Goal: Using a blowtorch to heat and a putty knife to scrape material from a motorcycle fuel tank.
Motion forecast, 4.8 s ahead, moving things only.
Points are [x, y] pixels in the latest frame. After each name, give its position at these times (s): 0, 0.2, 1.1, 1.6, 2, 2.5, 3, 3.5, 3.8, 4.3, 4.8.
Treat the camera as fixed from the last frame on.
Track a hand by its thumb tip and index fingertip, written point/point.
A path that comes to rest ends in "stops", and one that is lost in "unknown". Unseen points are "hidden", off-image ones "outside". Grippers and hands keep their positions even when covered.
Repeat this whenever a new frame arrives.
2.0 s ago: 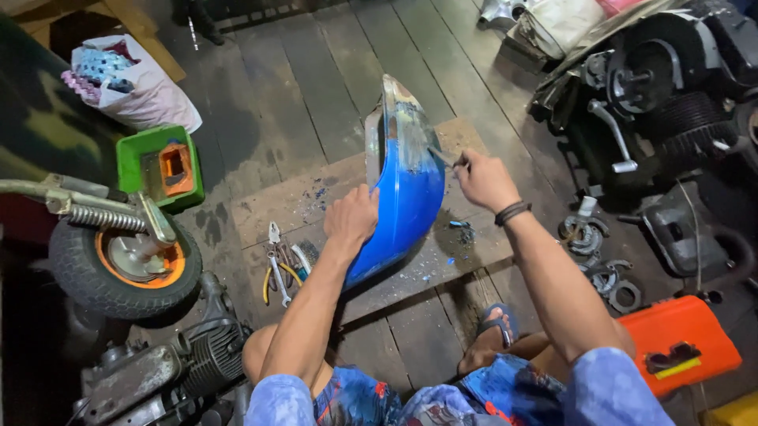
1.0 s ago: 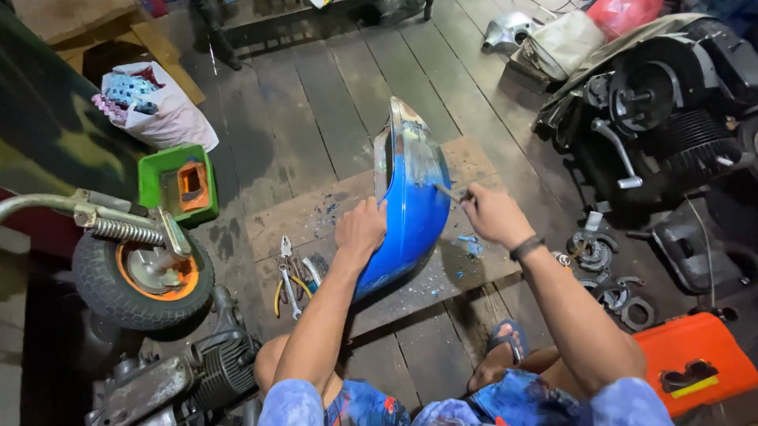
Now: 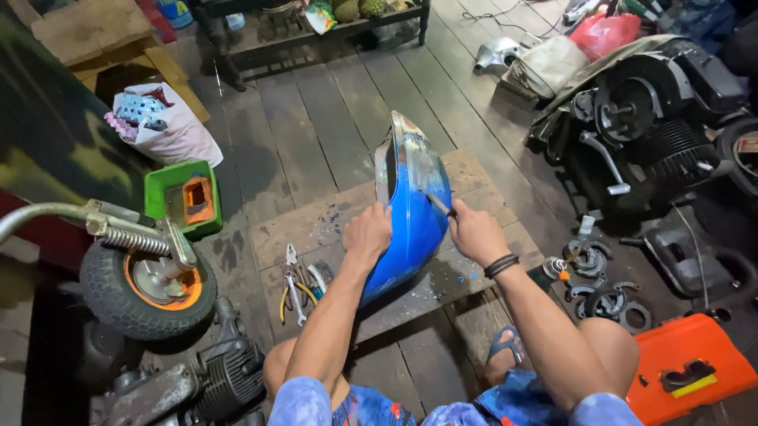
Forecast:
flat metal putty knife scraper: [444, 208] [444, 187] [424, 182] [421, 170] [424, 172] [419, 163] [411, 139] [410, 145] [410, 141] stops
right hand: [449, 218]/[455, 217] [448, 197]/[452, 197] [435, 193]/[436, 192] [429, 181]/[430, 177] [434, 183]/[432, 180] [427, 176]/[424, 173] [421, 147]/[420, 144] [421, 155]/[421, 150] [421, 147]/[420, 146] stops

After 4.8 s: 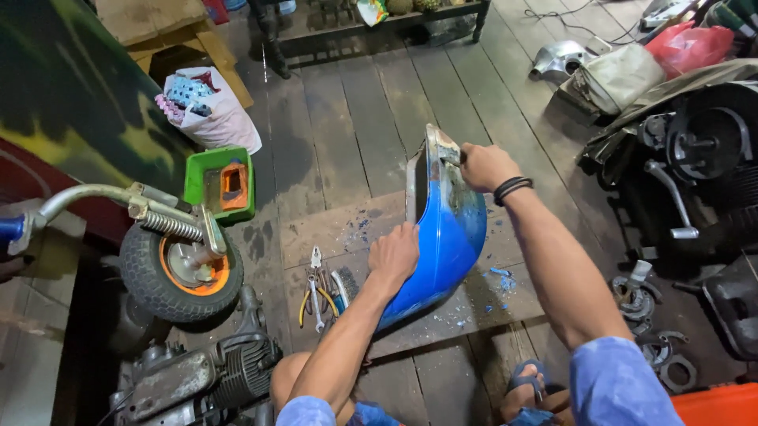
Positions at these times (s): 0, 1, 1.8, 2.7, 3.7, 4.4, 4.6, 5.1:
flat metal putty knife scraper: [455, 156] [456, 153] [463, 157] [453, 151] [470, 189] [459, 162] [457, 158] [460, 174]
right hand: [464, 165]/[465, 163] [466, 162]/[467, 159] [469, 162]/[471, 164] [464, 159]/[462, 157] [476, 200]/[481, 200] [466, 174]/[469, 170] [463, 171]/[465, 166] [471, 176]/[472, 175]

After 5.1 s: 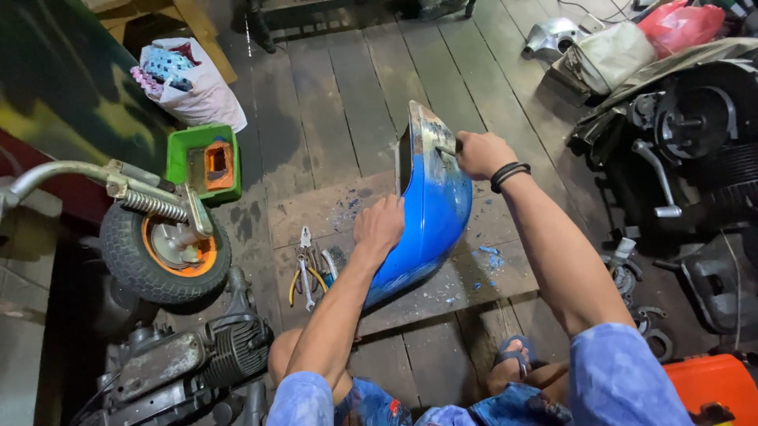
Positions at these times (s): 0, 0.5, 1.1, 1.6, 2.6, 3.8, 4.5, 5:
blue partly stripped motorcycle tank: [430, 208] [429, 208] [429, 209] [429, 209] [429, 208] [442, 209] [441, 217] [426, 236]
flat metal putty knife scraper: [450, 150] [449, 147] [447, 140] [448, 150] [446, 158] [490, 190] [562, 209] [549, 205]
left hand: [402, 200]/[394, 215] [403, 202]/[393, 216] [404, 202]/[394, 216] [402, 200]/[393, 216] [402, 202]/[395, 217] [419, 196]/[407, 207] [416, 190]/[406, 208] [426, 200]/[403, 211]
right hand: [461, 153]/[462, 151] [459, 151]/[458, 151] [455, 142]/[456, 143] [456, 155]/[460, 156] [447, 168]/[450, 164] [499, 205]/[503, 197] [560, 216]/[564, 212] [547, 223]/[557, 214]

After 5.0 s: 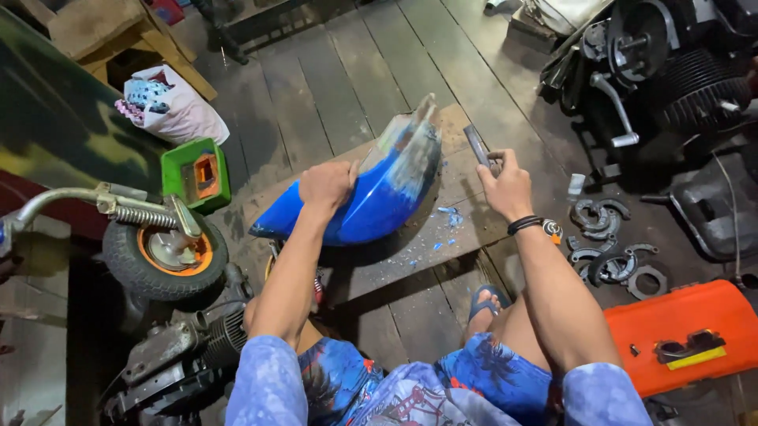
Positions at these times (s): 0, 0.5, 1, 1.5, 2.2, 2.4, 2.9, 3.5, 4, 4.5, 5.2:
blue partly stripped motorcycle tank: [367, 199] [353, 194] [356, 194] [357, 198] [359, 198] [359, 196] [360, 196] [362, 198] [359, 201] [359, 200] [350, 193]
flat metal putty knife scraper: [478, 149] [456, 148] [446, 148] [440, 149] [455, 139] [448, 145] [444, 148] [446, 128] [444, 130] [439, 134] [441, 154]
left hand: [357, 164]/[344, 180] [334, 171]/[320, 184] [334, 169]/[319, 186] [338, 174]/[326, 188] [341, 175]/[329, 189] [343, 175]/[331, 189] [343, 175]/[329, 189] [345, 173]/[331, 187] [348, 174]/[334, 187] [350, 173]/[338, 186] [337, 167]/[322, 168]
right hand: [478, 167]/[489, 157] [466, 160]/[469, 149] [459, 149]/[463, 157] [451, 142]/[458, 143] [467, 131]/[473, 134] [457, 138]/[463, 138] [454, 139]/[460, 140] [457, 121]/[465, 120] [455, 122]/[463, 122] [451, 125]/[459, 127] [451, 142]/[462, 139]

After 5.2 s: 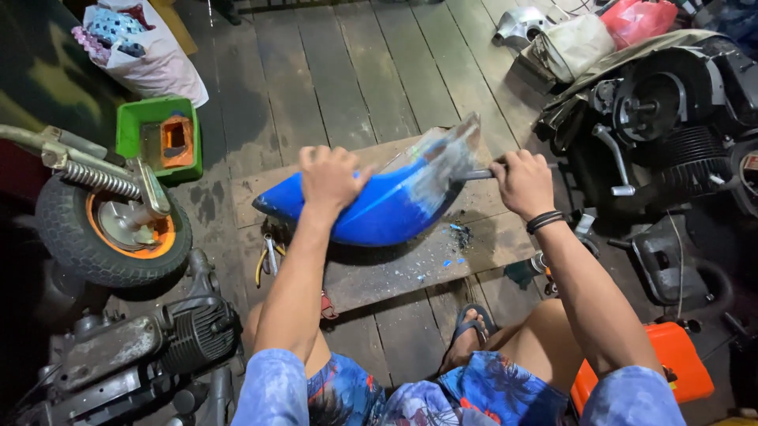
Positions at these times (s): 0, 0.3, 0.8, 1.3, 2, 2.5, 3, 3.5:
blue partly stripped motorcycle tank: [381, 199] [379, 197] [375, 195] stops
flat metal putty knife scraper: [477, 175] [482, 195] [474, 207] [441, 220] [444, 219] [442, 213] [450, 196] [445, 205]
left hand: [374, 169]/[354, 166] [367, 161]/[343, 170] [361, 158]/[339, 167] [358, 156]/[339, 164] [360, 159]/[341, 161] [350, 157]/[336, 157] [353, 159]/[335, 161] [356, 160]/[337, 167]
right hand: [492, 166]/[502, 165] [496, 207]/[492, 209] [485, 221]/[492, 220] [453, 245]/[446, 230] [453, 241]/[448, 228] [448, 230]/[449, 230] [455, 211]/[460, 217] [452, 222]/[457, 230]

